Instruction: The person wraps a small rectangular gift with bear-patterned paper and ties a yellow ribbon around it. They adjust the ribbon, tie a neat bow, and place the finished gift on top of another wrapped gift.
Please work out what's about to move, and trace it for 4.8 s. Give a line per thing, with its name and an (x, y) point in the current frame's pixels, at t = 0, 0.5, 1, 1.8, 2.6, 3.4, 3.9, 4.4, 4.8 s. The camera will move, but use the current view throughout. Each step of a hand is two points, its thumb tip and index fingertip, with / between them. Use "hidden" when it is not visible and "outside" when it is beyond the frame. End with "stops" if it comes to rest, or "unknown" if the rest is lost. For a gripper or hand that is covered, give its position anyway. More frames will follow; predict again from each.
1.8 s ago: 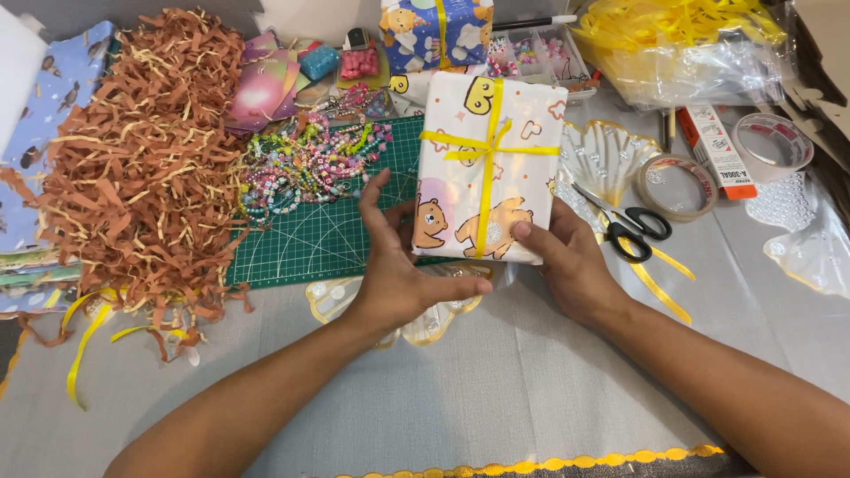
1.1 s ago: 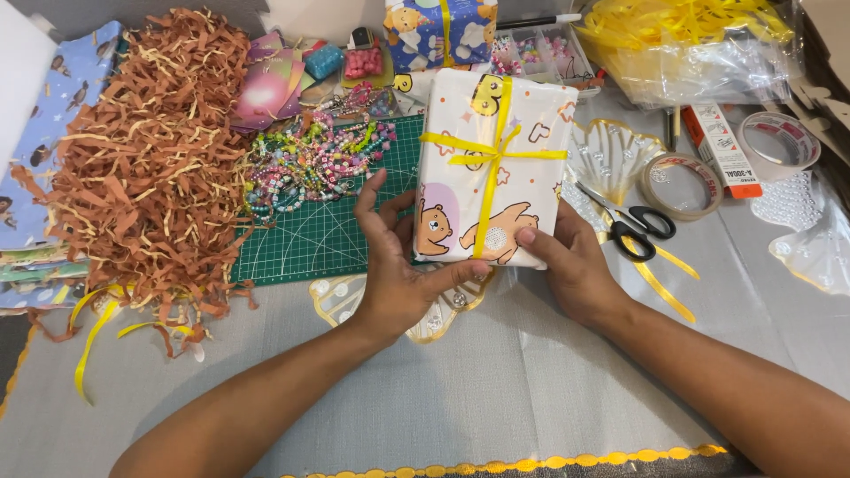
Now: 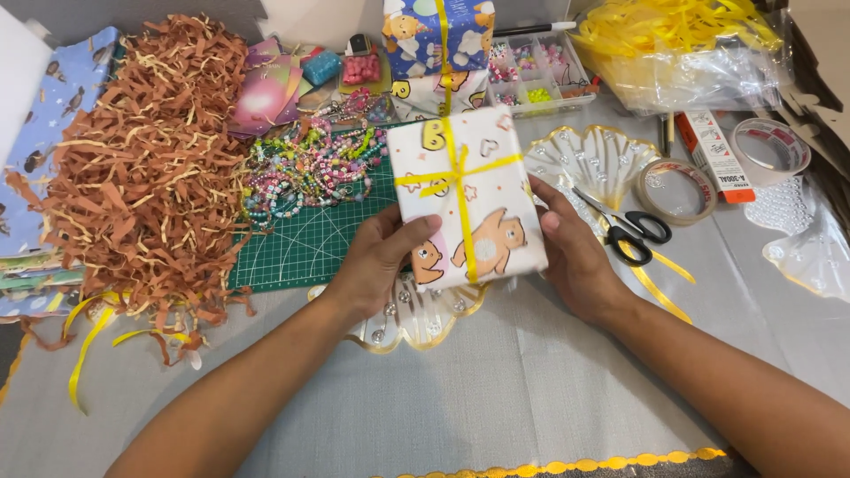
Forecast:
white bear-patterned gift with yellow ribbon: (466, 198) (463, 197) (562, 138) (537, 145) (519, 155) (516, 142) (492, 164) (501, 160) (500, 158)
left hand: (452, 221)/(445, 206) (446, 204)/(440, 203) (410, 78)/(369, 70) (407, 61)/(383, 38) (413, 93)/(360, 50) (476, 100)/(451, 86) (485, 119)/(466, 82) (485, 68)/(486, 74) (489, 71)/(482, 78)
right hand: (539, 218)/(518, 180) (538, 221)/(532, 178) (610, 186)/(582, 162) (593, 194)/(577, 178) (578, 198)/(567, 180) (548, 204)/(558, 153) (526, 226)/(548, 164) (532, 218)/(541, 166) (532, 213)/(539, 164)

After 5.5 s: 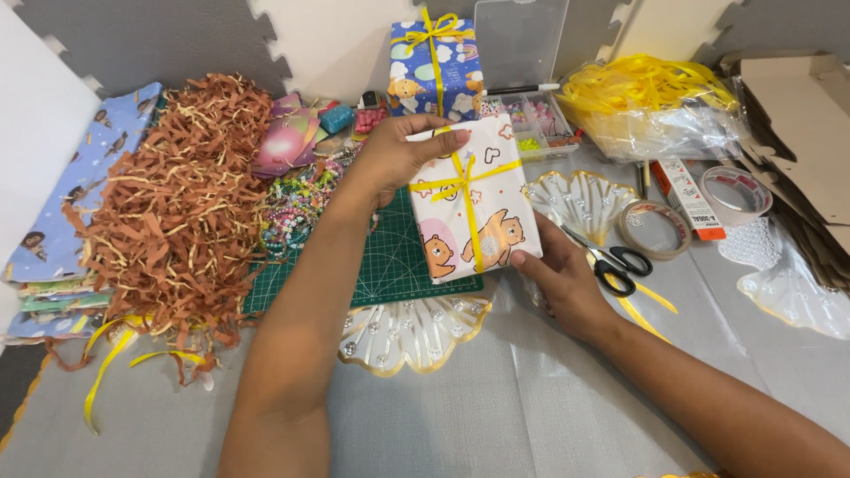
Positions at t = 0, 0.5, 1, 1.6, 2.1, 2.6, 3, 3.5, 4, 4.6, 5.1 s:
white bear-patterned gift with yellow ribbon: (473, 198) (488, 97) (421, 6) (421, 22) (428, 23) (425, 21) (423, 20) (434, 29) stops
left hand: (470, 138)/(459, 135) (381, 105)/(389, 101) (409, 129)/(395, 117) (406, 114)/(389, 102) (395, 112)/(377, 85) (395, 115)/(379, 68) (410, 114)/(383, 64) (381, 133)/(363, 81) (386, 119)/(355, 91) (484, 236)/(489, 211) (465, 239)/(462, 213)
right hand: (504, 247)/(513, 207) (540, 139)/(535, 128) (454, 9)/(455, 39) (437, 40)/outside (453, 40)/(481, 2) (451, 41)/(467, 12) (449, 39)/(465, 8) (484, 99)/(501, 68) (488, 295)/(484, 260) (509, 270)/(511, 259) (784, 201)/(835, 203)

